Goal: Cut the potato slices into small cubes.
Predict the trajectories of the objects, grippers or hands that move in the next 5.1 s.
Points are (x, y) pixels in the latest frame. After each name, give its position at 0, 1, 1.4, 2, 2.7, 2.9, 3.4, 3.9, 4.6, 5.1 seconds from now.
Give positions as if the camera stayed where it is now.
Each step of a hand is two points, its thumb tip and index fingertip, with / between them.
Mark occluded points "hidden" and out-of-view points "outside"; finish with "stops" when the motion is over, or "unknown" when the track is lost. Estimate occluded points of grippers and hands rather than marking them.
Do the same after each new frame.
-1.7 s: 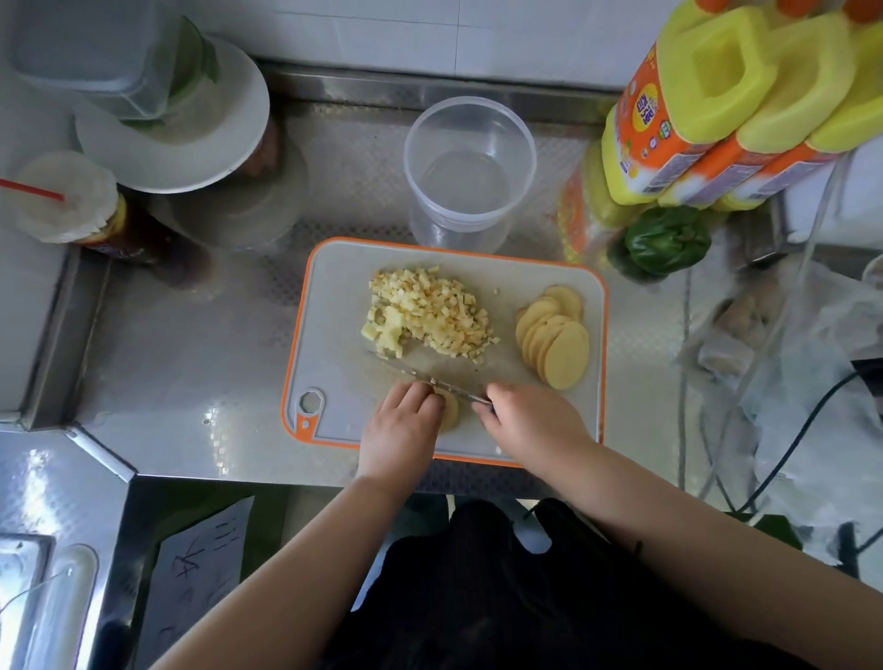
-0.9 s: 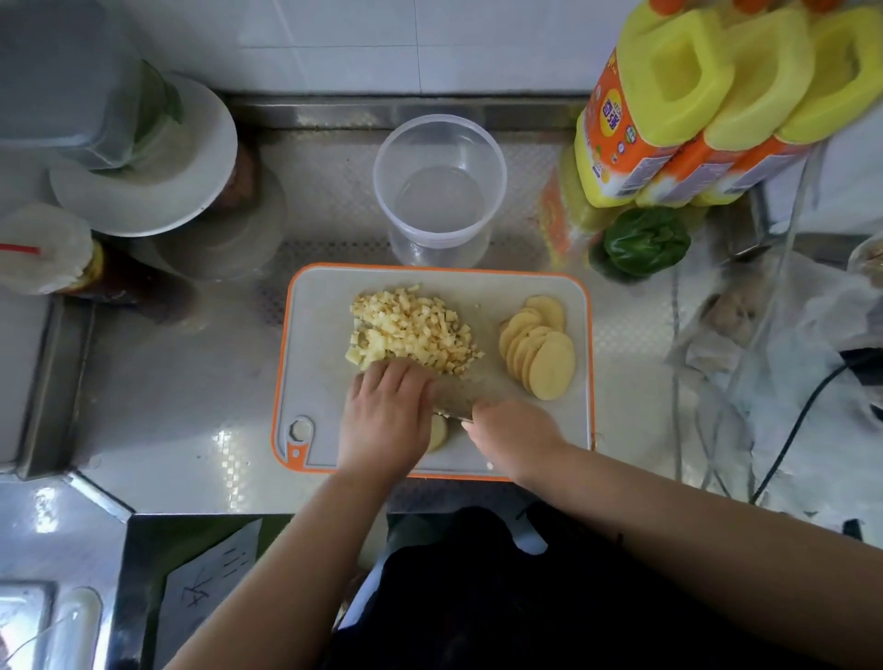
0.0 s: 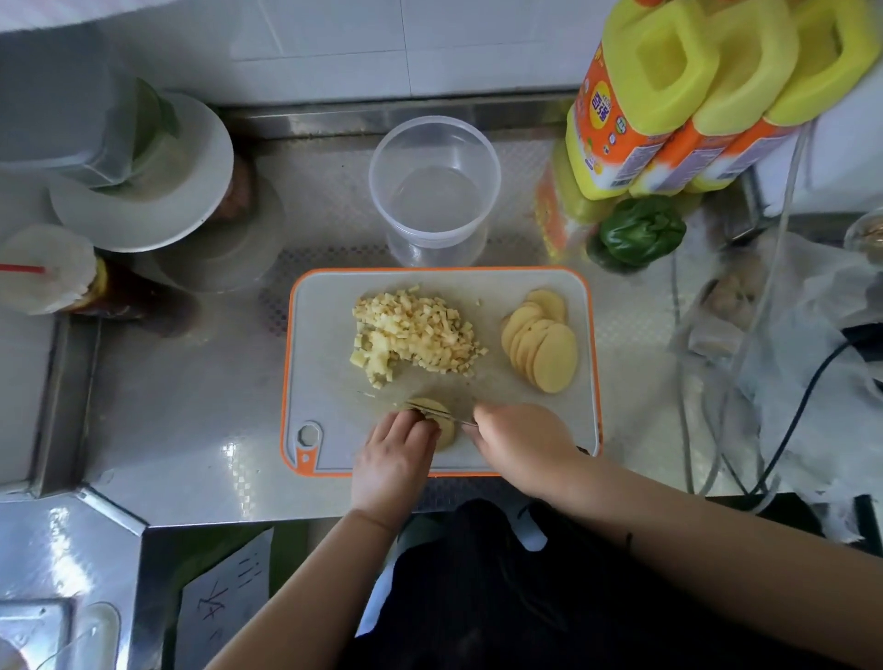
left hand: (427, 427)/(424, 433) (426, 407)/(423, 401) (462, 374)/(435, 390) (420, 433)/(416, 435) (419, 432)/(414, 430) (423, 406)/(419, 398) (471, 384)/(439, 395) (423, 443)/(416, 446) (421, 440)/(416, 441) (463, 394)/(441, 408)
right hand: (466, 418)/(491, 425) (480, 416)/(489, 418) (470, 416)/(488, 419) (471, 427)/(487, 433) (473, 424)/(486, 427) (477, 428)/(486, 428) (470, 450)/(494, 451) (465, 430)/(492, 441) (476, 432)/(484, 435) (498, 501)/(499, 472)

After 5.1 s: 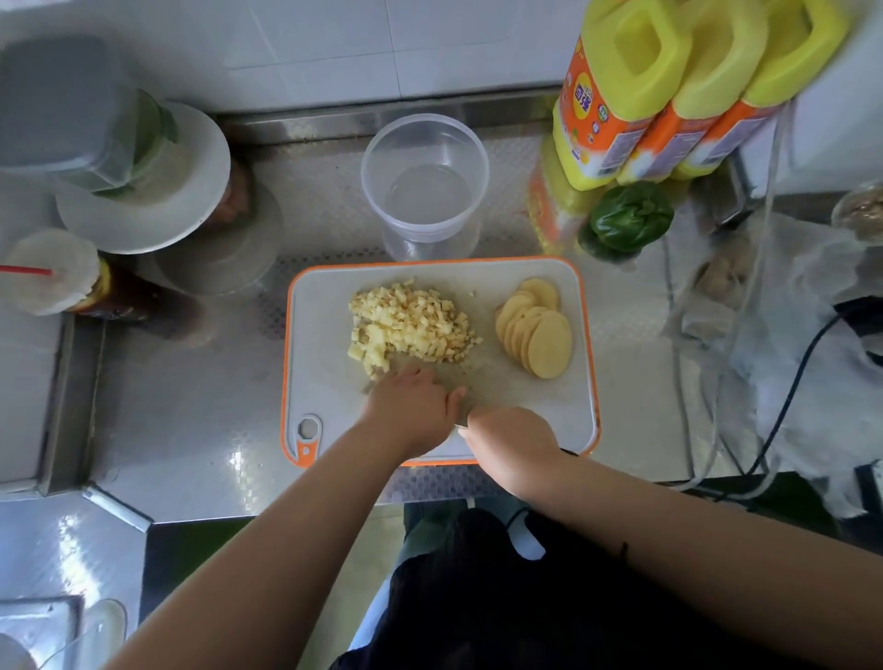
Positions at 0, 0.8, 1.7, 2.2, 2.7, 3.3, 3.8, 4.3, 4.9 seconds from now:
steel kitchen knife with black handle: (461, 426) (456, 430) (455, 432) (457, 432) (442, 428) (447, 435) (443, 439) (449, 442) (440, 431)
left hand: (459, 382)/(438, 399) (412, 435)/(410, 439) (416, 398)/(411, 388) (456, 384)/(421, 410) (411, 440)/(410, 439) (409, 450)/(409, 443) (396, 424)/(395, 414) (461, 397)/(426, 417) (410, 455)/(405, 449)
right hand: (498, 489)/(497, 459) (466, 428)/(489, 438) (480, 432)/(482, 434) (467, 430)/(478, 438) (454, 430)/(479, 439) (458, 434)/(475, 437) (460, 437)/(471, 441) (469, 444)/(484, 460) (454, 436)/(478, 444)

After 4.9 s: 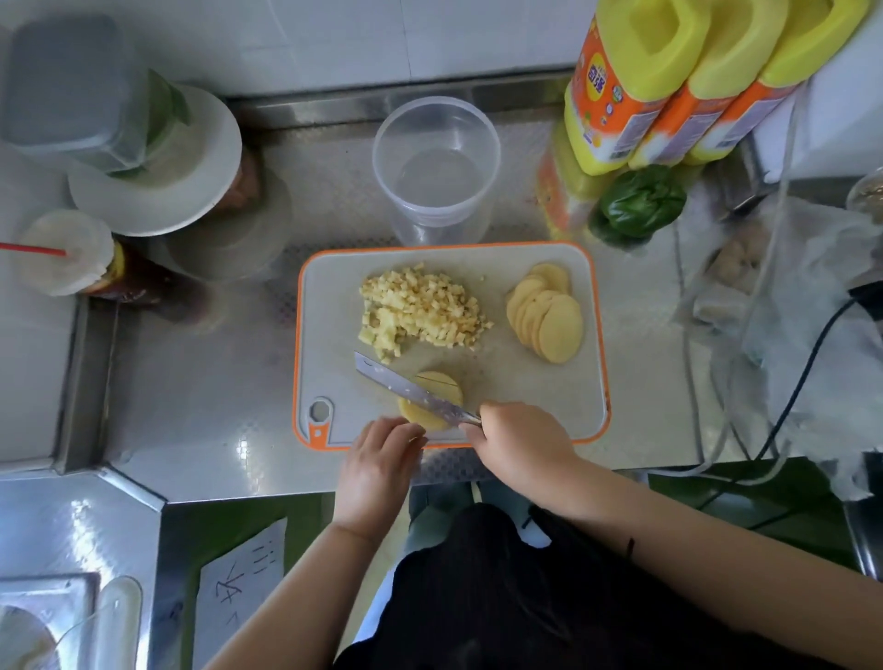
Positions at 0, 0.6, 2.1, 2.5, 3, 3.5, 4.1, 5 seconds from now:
steel kitchen knife with black handle: (450, 412) (451, 413) (460, 425) (465, 425) (489, 366) (507, 358) (479, 372) (478, 376)
left hand: (420, 436)/(415, 431) (422, 425)/(418, 425) (423, 423)/(420, 422) (423, 424)/(421, 423) (425, 437)/(427, 375) (431, 426)/(436, 371) (447, 391)/(405, 373) (433, 385)/(432, 388)
right hand: (464, 416)/(488, 424) (465, 417)/(491, 428) (482, 429)/(489, 434) (479, 425)/(495, 433) (505, 386)/(534, 405) (519, 375)/(547, 400) (493, 380)/(523, 392) (490, 381)/(518, 389)

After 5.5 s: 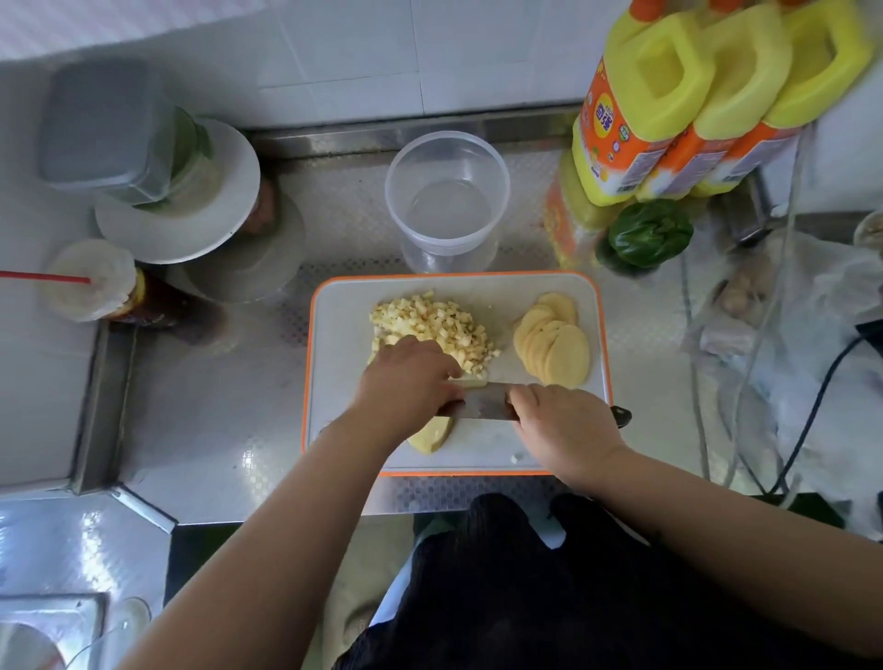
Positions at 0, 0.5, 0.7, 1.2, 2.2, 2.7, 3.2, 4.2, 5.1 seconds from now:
steel kitchen knife with black handle: (484, 402) (487, 409) (485, 408) (483, 413) (485, 401) (477, 411) (471, 405) (455, 395) (457, 410)
left hand: (458, 377)/(459, 367) (459, 371)/(463, 378) (457, 376)/(465, 380) (460, 376)/(468, 378) (432, 414)/(423, 405) (426, 409)/(428, 415) (426, 409)/(424, 407) (445, 421)/(413, 401) (428, 418)/(423, 419)
right hand: (546, 445)/(540, 415) (552, 436)/(542, 418) (563, 430)/(544, 416) (563, 431)/(542, 417) (497, 408)/(518, 417) (520, 426)/(519, 428) (487, 408)/(503, 414) (468, 400)/(494, 410) (481, 410)/(496, 420)

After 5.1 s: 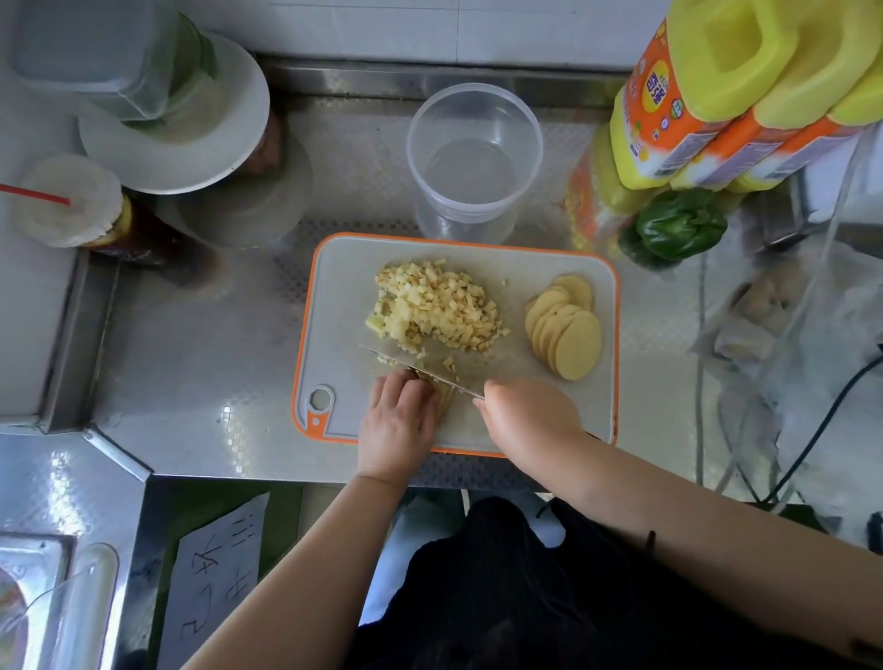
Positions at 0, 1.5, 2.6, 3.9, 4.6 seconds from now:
steel kitchen knife with black handle: (461, 388) (457, 387) (454, 390) (464, 386) (450, 408)
right hand: (487, 391)/(500, 402) (465, 393)/(485, 403) (462, 397)/(488, 410) (467, 396)/(497, 412) (469, 410)/(484, 418)

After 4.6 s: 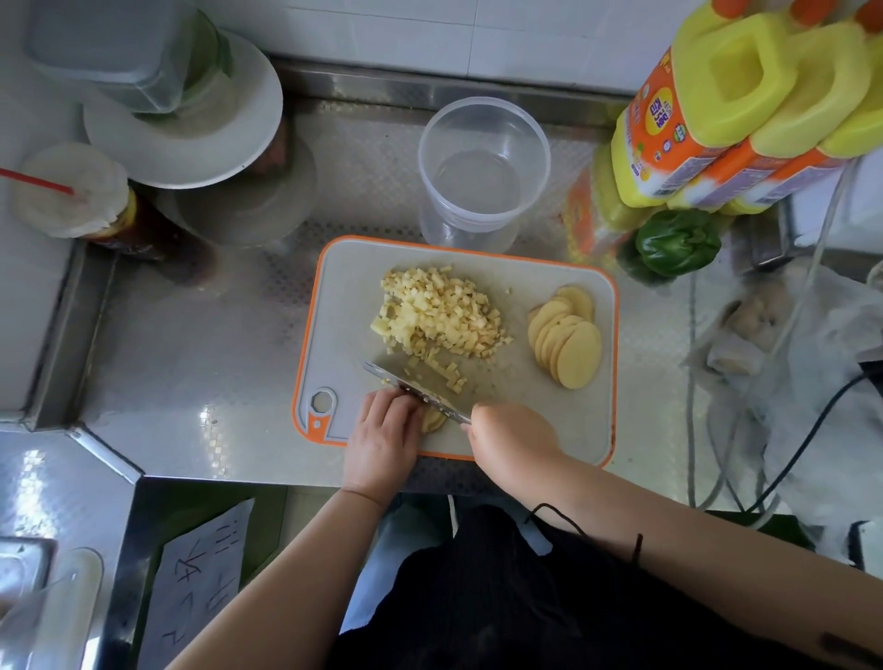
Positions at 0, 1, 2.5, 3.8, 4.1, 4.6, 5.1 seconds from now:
steel kitchen knife with black handle: (453, 413) (451, 412) (447, 419) (439, 418) (442, 397) (438, 420) (428, 416)
left hand: (416, 403)/(412, 400) (412, 407)/(406, 406) (412, 412)/(408, 409) (410, 415)/(408, 413) (406, 421)/(406, 416) stops
right hand: (472, 416)/(485, 423) (464, 417)/(493, 437) (456, 423)/(476, 431) (453, 430)/(465, 437) (445, 407)/(475, 429) (449, 430)/(475, 446) (435, 426)/(459, 433)

